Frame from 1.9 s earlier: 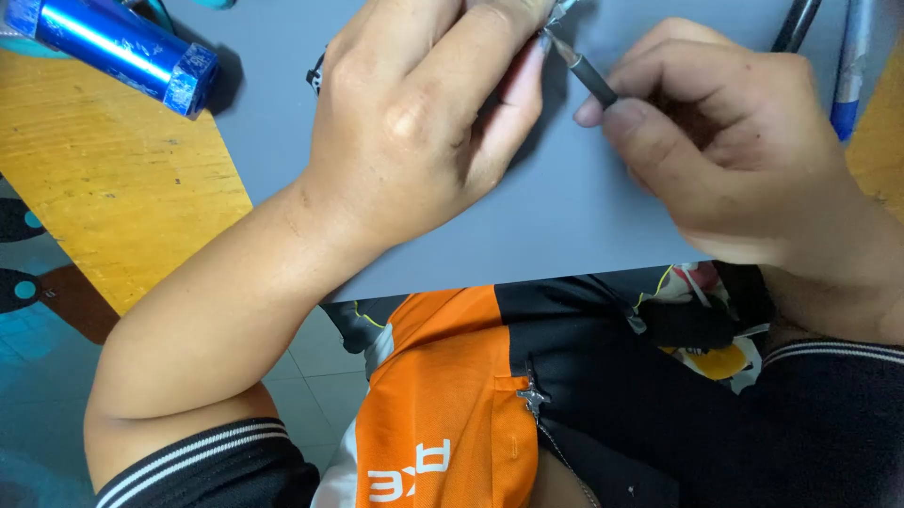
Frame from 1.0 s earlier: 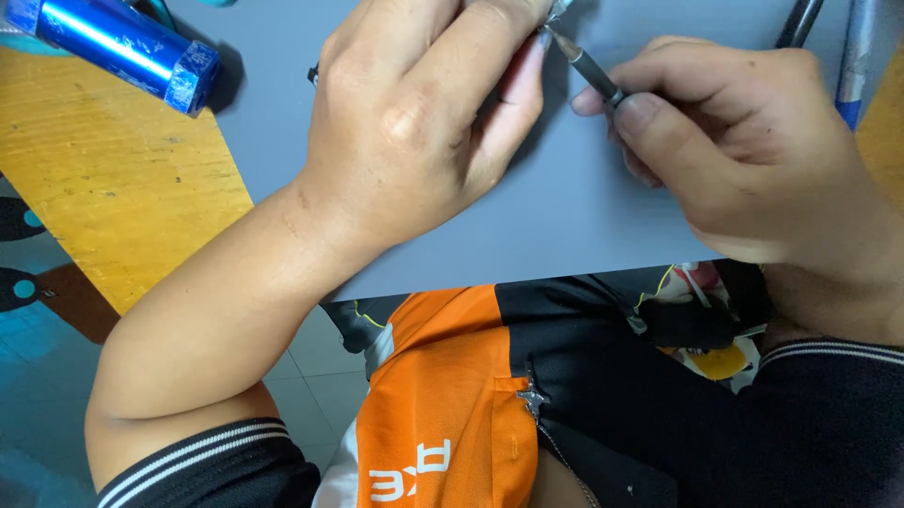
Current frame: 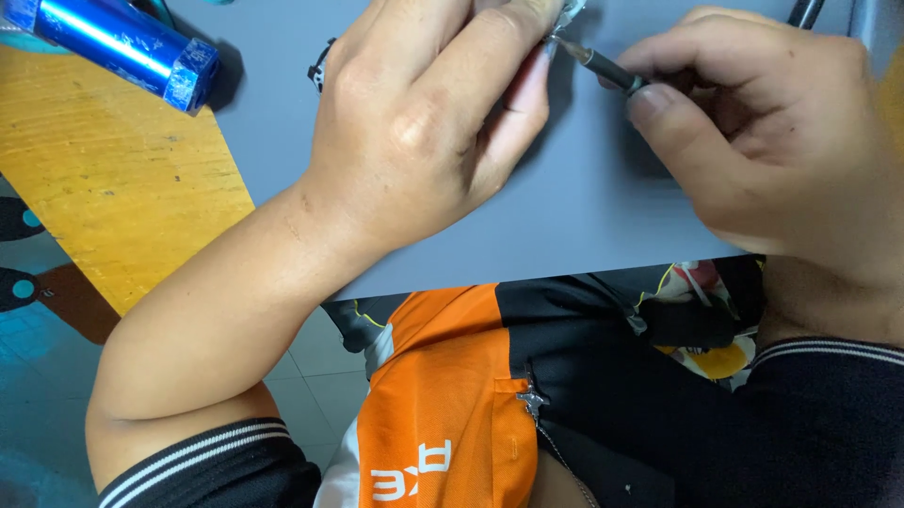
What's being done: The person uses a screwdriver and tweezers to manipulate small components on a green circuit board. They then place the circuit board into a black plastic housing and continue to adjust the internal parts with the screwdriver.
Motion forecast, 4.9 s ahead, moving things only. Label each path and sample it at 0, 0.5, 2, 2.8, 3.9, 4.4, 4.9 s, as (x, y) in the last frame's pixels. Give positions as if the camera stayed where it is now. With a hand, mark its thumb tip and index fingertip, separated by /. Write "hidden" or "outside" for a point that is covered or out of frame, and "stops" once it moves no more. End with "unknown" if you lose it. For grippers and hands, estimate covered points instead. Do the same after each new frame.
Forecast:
gray precision screwdriver: (630, 82) (629, 80) (647, 98) (648, 75) hidden (814, 23) outside
round green circuit board: (568, 13) (566, 15) (565, 19) (556, 18) (510, 13) (620, 159) (622, 82)
left hand: (531, 36)/(551, 11) (528, 38)/(547, 14) (527, 41)/(540, 22) (524, 35)/(538, 15) (505, 24)/(490, 36) (605, 173)/(620, 159) (604, 96)/(614, 75)
right hand: (642, 82)/(611, 79) (644, 87)/(618, 64) (606, 104)/(626, 82) (628, 75)/(618, 55) unknown

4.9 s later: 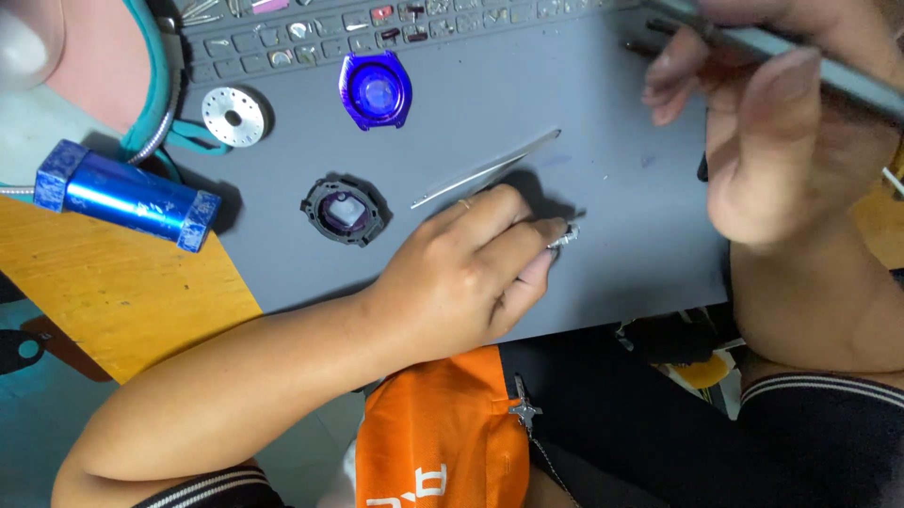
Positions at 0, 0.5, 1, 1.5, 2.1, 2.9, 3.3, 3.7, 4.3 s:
gray precision screwdriver: (784, 54) (703, 81) outside outside outside outside outside outside (718, 82)
round green circuit board: (562, 237) (555, 208) (557, 210) hidden hidden hidden hidden hidden (536, 177)
left hand: (548, 250)/(556, 229) (528, 200)/(543, 182) (524, 195)/(543, 175) (515, 193)/(543, 163) (509, 184)/(534, 150) (518, 182)/(526, 146) (518, 182)/(526, 146) (520, 181)/(524, 147) (543, 221)/(543, 155)
right hand: (781, 76)/(718, 19) (648, 82)/(656, 42) outside outside outside outside outside outside (674, 139)/(709, 133)

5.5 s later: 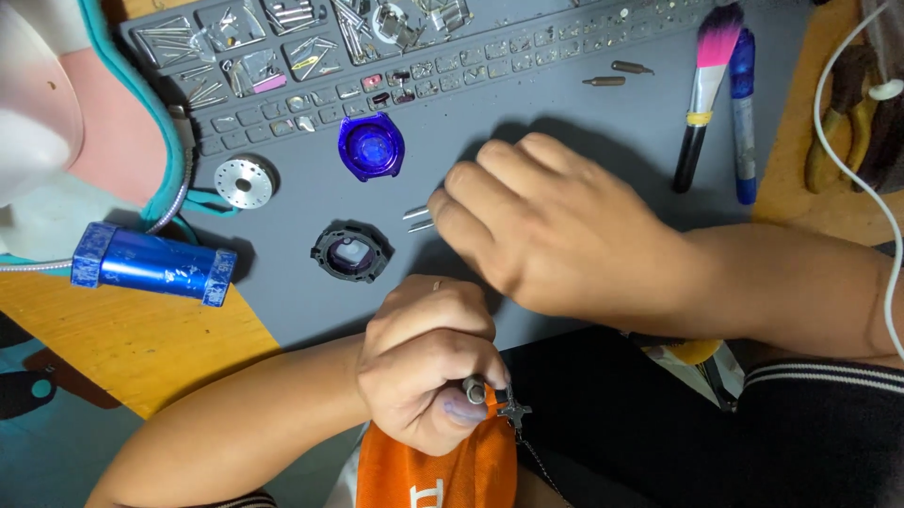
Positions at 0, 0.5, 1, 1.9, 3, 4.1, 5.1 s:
gray precision screwdriver: (475, 391) (478, 367) (477, 332) (486, 315) (566, 343) (570, 343) (477, 234)
metal tweezers: (421, 216) (644, 96) (627, 1) (565, 41) (586, 204) (630, 194) (645, 231)
left hand: (463, 401)/(503, 374) (463, 380)/(496, 351) (464, 340)/(493, 335) (469, 324)/(490, 317) (567, 354)/(528, 340) (573, 355)/(539, 338) (526, 263)/(544, 260)
right hand: (452, 214)/(454, 202) (647, 59)/(650, 49) outside/(539, 2) (481, 32)/(501, 30) (517, 190)/(532, 184) (560, 185)/(560, 186) (624, 235)/(629, 223)

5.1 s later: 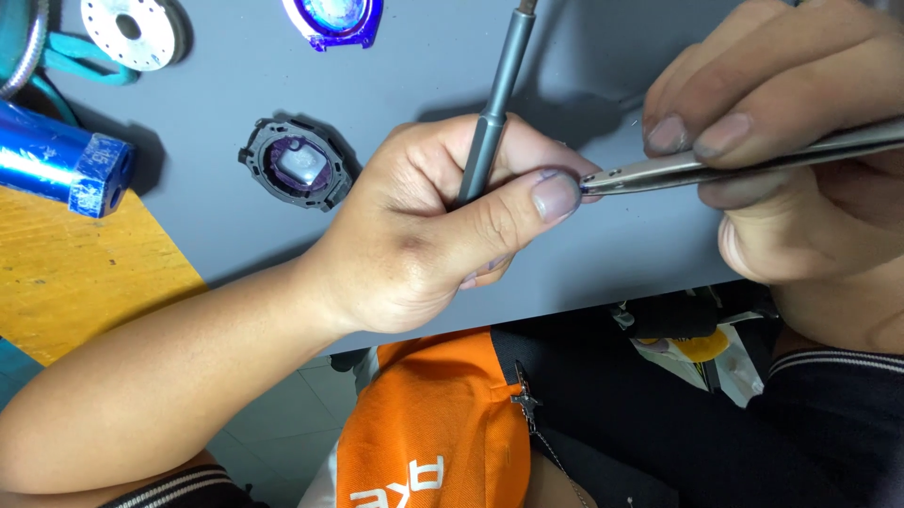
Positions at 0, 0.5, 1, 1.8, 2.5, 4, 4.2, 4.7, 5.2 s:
gray precision screwdriver: (486, 141) (464, 148) (506, 181) (830, 112) (667, 162) (623, 165) (621, 188) (725, 294) (757, 287)
metal tweezers: (742, 159) (715, 98) (692, 46) stops
left hand: (559, 189)/(583, 192) (571, 204)/(576, 195) (603, 230)/(592, 234) (575, 215)/(573, 210) (555, 160)/(558, 161) (574, 167)/(569, 175) (599, 216)/(580, 221) (622, 346)/(596, 371) (629, 363)/(606, 375)

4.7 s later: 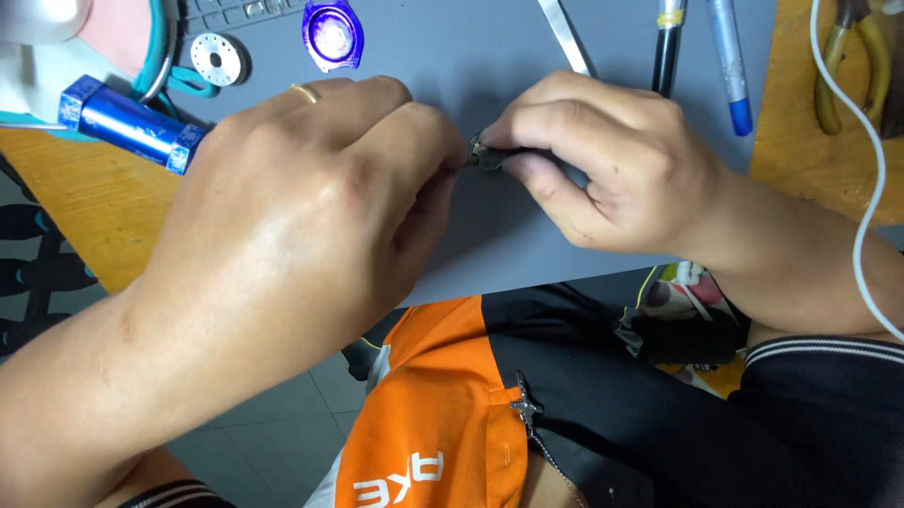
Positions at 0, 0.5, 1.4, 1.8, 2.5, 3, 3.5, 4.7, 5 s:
gray precision screwdriver: (544, 155) (557, 142) (539, 86) (544, 76) (506, 130) (505, 133) (501, 137) (494, 146) (493, 145)
round green circuit board: (486, 152) (486, 152) (486, 152) (495, 146) (436, 66) (458, 84) (457, 97) (462, 95) (465, 100)
left hand: (441, 158)/(422, 170) (442, 165)/(419, 161) (483, 178)/(448, 103) (477, 170)/(463, 135) (407, 106)/(366, 52) (406, 98)/(389, 71) (403, 111)/(401, 93) (406, 133)/(415, 113) (412, 132)/(420, 114)
right hand: (510, 140)/(497, 133) (506, 134)/(503, 130) (540, 90)/(540, 69) (543, 80)/(539, 64) (505, 134)/(509, 117) (503, 137)/(507, 116) (499, 141)/(500, 118) (493, 148)/(501, 127) (491, 149)/(500, 130)

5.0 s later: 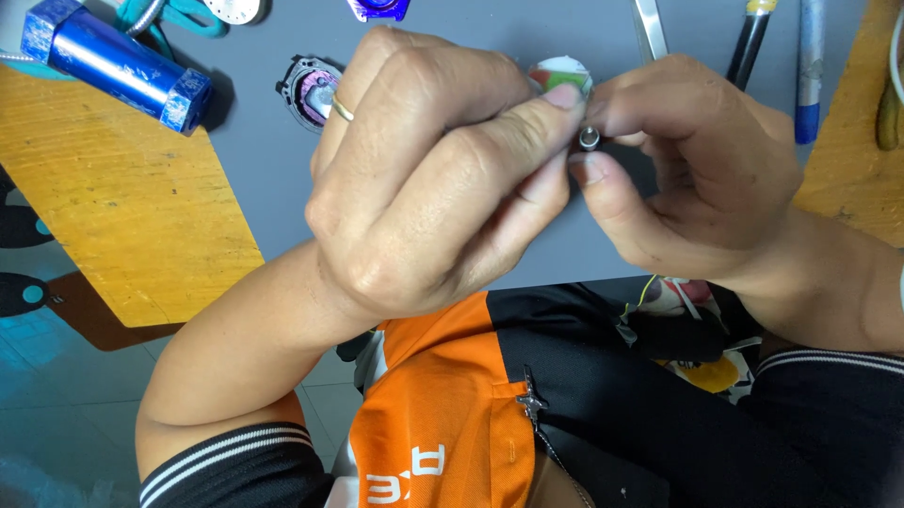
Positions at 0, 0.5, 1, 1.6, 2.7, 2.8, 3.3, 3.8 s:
gray precision screwdriver: (589, 138) (589, 138) (590, 137) (590, 136) (602, 121) (641, 99) (573, 208) (523, 201)
round green circuit board: (561, 80) (555, 84) (556, 82) (555, 79) (529, 50) (450, 42) hidden hidden
left hand: (568, 123)/(570, 98) (564, 137)/(564, 107) (566, 137)/(563, 108) (566, 134)/(569, 102) (519, 97)/(520, 74) (480, 70)/(476, 58) (457, 79)/(434, 103) (444, 145)/(414, 164)
right hand: (585, 143)/(603, 121) (579, 144)/(597, 115) (580, 145)/(593, 114) (582, 144)/(590, 113) (588, 135)/(610, 97) (628, 110)/(658, 77) (552, 213)/(558, 190) (538, 212)/(561, 214)

